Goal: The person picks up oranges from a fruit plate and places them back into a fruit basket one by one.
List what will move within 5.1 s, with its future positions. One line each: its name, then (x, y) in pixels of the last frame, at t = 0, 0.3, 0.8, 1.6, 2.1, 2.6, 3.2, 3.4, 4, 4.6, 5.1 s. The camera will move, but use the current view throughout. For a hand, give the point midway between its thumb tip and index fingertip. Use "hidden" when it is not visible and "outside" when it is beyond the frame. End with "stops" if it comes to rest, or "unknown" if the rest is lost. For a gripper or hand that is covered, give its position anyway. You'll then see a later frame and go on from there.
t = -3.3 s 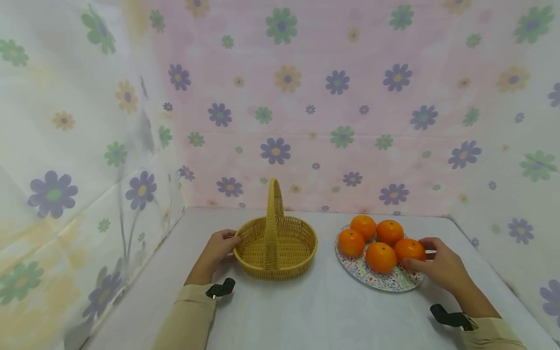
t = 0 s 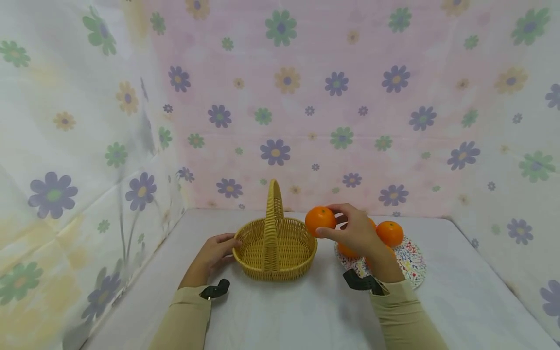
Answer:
orange: (320, 222) (311, 228) (300, 236) (290, 250) (285, 256) stops
right hand: (315, 219) (305, 225) (294, 235) (283, 248) (282, 255) (283, 256) (295, 241) (303, 236) (327, 228) (339, 233) (342, 238)

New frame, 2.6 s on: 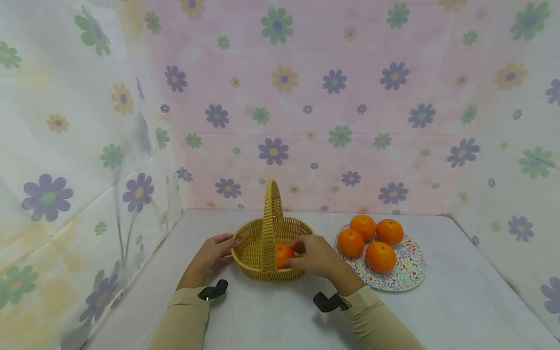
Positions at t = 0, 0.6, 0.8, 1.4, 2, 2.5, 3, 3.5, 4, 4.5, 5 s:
orange: (351, 243) (351, 243) (351, 243) (351, 243) (351, 243) (349, 243) (349, 243) (347, 240) (348, 237) (344, 230) (335, 225)
right hand: (282, 256) (294, 240) (302, 235) (326, 227) (338, 232) (341, 237) (342, 240) (342, 237) (340, 231) (336, 225) (328, 220)

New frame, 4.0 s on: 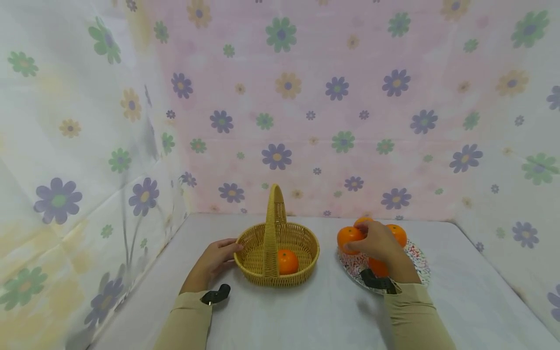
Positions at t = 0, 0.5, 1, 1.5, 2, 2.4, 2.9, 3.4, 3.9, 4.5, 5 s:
orange: (286, 262) (286, 262) (286, 262) (286, 262) (286, 262) (286, 262) (286, 262) (286, 262) (280, 263) (265, 262) (260, 260)
orange: (351, 241) (346, 234) (338, 228) (325, 230) (315, 236) (311, 238) (304, 242) (303, 245) (300, 250) (294, 256) (291, 259)
right hand: (343, 236) (339, 230) (331, 225) (318, 228) (308, 232) (304, 235) (297, 240) (295, 243) (292, 248) (287, 253) (283, 257)

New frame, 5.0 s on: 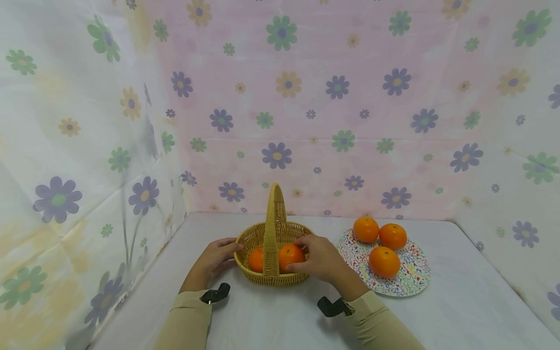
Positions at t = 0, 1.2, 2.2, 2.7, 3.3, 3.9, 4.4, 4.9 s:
right hand: (284, 256) (284, 258) (284, 258) (289, 251) (307, 236) (320, 230) (338, 225) (359, 229)

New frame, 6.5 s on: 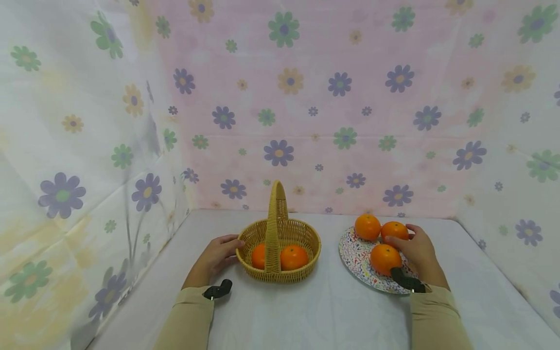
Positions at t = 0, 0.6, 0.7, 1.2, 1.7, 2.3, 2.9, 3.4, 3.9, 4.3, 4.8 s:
orange: (395, 234) (396, 234) (397, 236) (398, 236) (400, 232) (400, 226) (398, 220) (391, 214) (382, 211) (374, 211) (363, 212)
right hand: (393, 232) (397, 234) (398, 235) (398, 232) (400, 230) (400, 224) (397, 218) (389, 211) (379, 207) (370, 207) (359, 208)

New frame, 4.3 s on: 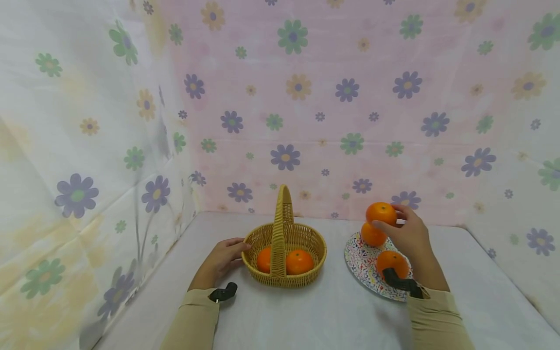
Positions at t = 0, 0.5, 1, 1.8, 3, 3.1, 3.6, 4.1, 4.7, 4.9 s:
orange: (381, 216) (370, 217) (358, 221) (346, 224) (323, 234) (322, 235) (317, 237) (314, 240) stops
right hand: (377, 212) (366, 213) (353, 217) (340, 222) (317, 233) (316, 233) (311, 236) (308, 239) stops

